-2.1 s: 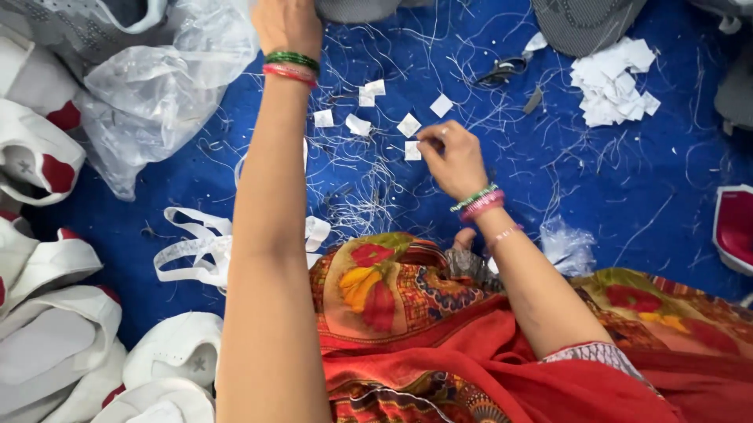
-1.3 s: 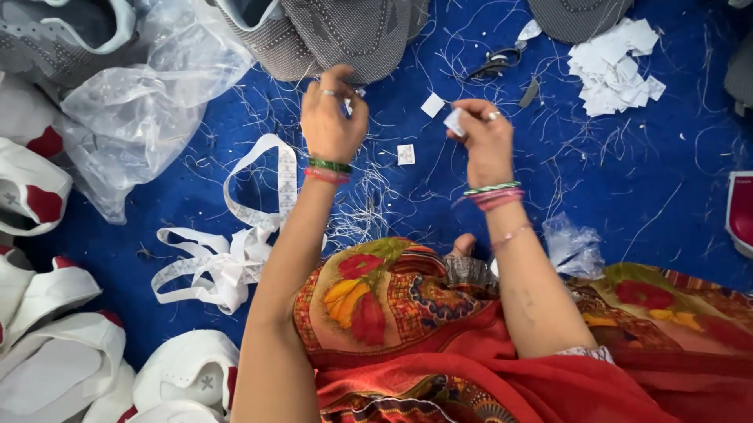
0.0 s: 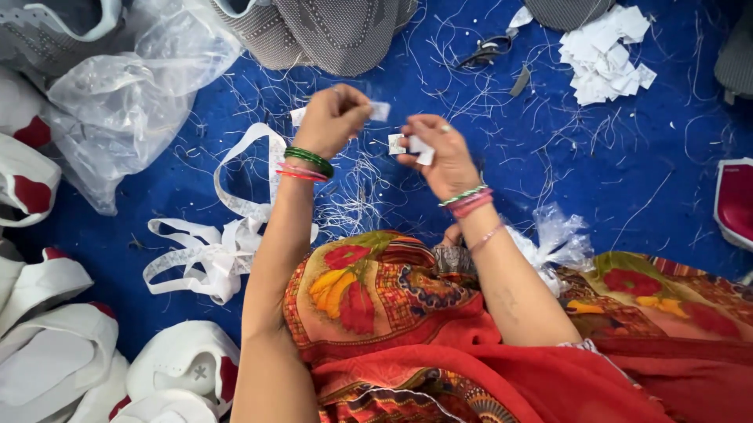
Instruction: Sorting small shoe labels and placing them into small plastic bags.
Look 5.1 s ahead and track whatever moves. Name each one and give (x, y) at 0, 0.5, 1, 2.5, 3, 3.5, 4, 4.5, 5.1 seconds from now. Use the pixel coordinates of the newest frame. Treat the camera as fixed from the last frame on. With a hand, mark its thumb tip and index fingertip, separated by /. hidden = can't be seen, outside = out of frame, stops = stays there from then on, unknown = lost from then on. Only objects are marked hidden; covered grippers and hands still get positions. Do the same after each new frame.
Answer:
small white label: (421, 149) (447, 164) (434, 168) hidden hidden hidden hidden hidden hidden
small white label: (342, 125) (342, 125) (353, 123) (424, 164) (460, 175) (479, 184) (497, 179) hidden hidden
small white label: (397, 143) (397, 143) (397, 143) (397, 143) (397, 143) (397, 143) (454, 159) (486, 195) (453, 180)
small white label: (349, 101) (349, 101) (349, 101) (349, 101) (349, 101) (349, 101) (349, 101) (353, 110) (418, 139)
left hand: (364, 105)/(361, 105) (322, 110)/(316, 107) (363, 123)/(365, 122) (408, 166)/(399, 170) (429, 181)/(440, 173) (389, 162)/(406, 143) (456, 155)/(450, 142) (350, 100)/(349, 100) (407, 129)/(403, 121)
right hand: (423, 125)/(419, 120) (440, 146)/(446, 137) (434, 149)/(423, 146) (434, 163)/(433, 161) (459, 174)/(451, 167) (484, 182)/(478, 165) (508, 163)/(501, 158) (486, 165)/(475, 166) (467, 156)/(456, 154)

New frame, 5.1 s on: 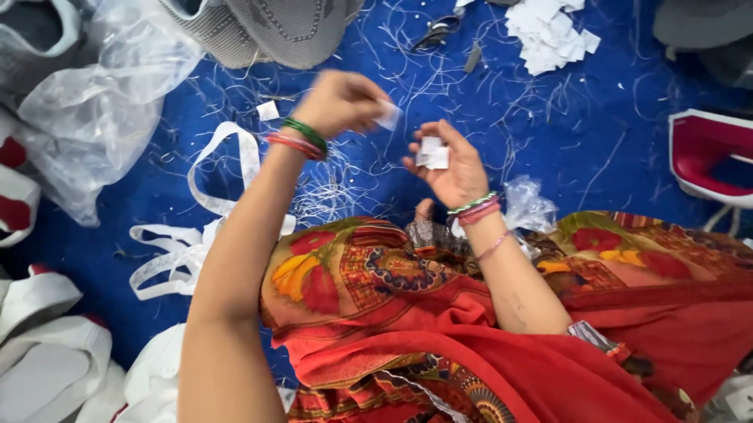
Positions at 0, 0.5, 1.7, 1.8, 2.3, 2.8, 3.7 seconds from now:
gray knit shoe upper: (296, 28) (296, 28) (296, 28) outside outside hidden hidden
small white label: (387, 115) (435, 168) hidden hidden hidden hidden hidden
small white label: (267, 110) (277, 104) (585, 168) (610, 170) hidden hidden hidden
left hand: (380, 107)/(376, 98) (280, 114)/(269, 106) (379, 54)/(381, 59) (392, 54)/(387, 25) (641, 240)/(675, 211) (609, 360)/(629, 355) (672, 367)/(733, 339)
right hand: (444, 128)/(433, 128) (431, 145)/(427, 136) (551, 163)/(553, 160) (573, 167)/(573, 163) (649, 192)/(643, 181) outside outside

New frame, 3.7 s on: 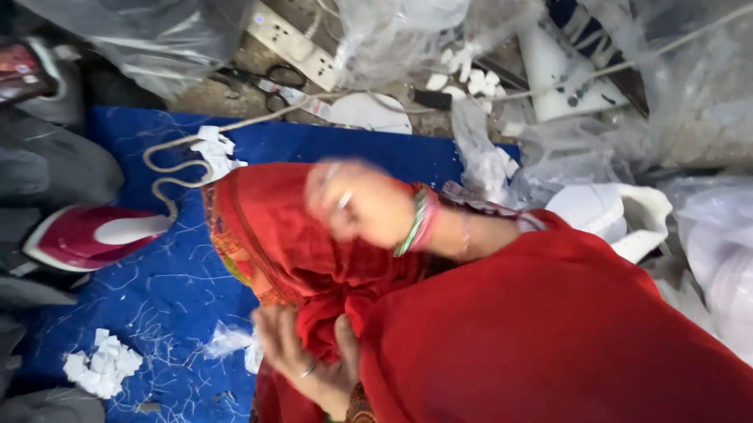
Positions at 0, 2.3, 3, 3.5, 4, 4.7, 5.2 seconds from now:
large clear plastic bag: (429, 29) (129, 342) outside outside stops
left hand: (338, 315)/(285, 312) outside outside unknown
right hand: (329, 197)/(325, 197) (66, 335)/(71, 324) (20, 392)/(47, 388) (62, 357)/(69, 370) (92, 341)/(81, 346) (80, 319)/(72, 326) (47, 348)/(42, 356)

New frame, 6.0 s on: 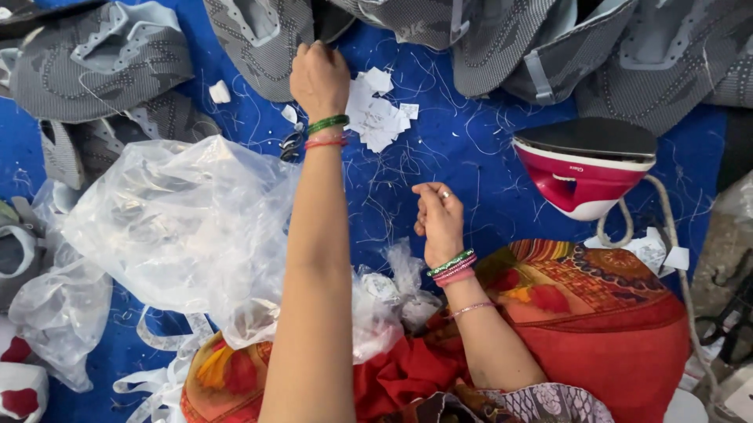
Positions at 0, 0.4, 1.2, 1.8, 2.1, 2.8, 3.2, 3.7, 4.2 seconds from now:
pile of white labels: (379, 110) (379, 110) (385, 109) (384, 109) (371, 131) (357, 161) (348, 135) (358, 119) (372, 124)
left hand: (334, 52)/(328, 52) (360, 78)/(354, 72) (379, 126)/(356, 96) (362, 122)/(348, 115) (342, 157)/(333, 146) (338, 171)/(330, 164) (337, 136)/(326, 135) (354, 117)/(328, 106) (363, 132)/(353, 115)
right hand: (423, 187)/(415, 190) (419, 188)/(412, 191) (404, 196)/(403, 199) (405, 211)/(407, 212) (390, 208)/(395, 209) (390, 179)/(389, 187) (389, 183)/(387, 189) (389, 180)/(388, 188) (394, 185)/(394, 188)

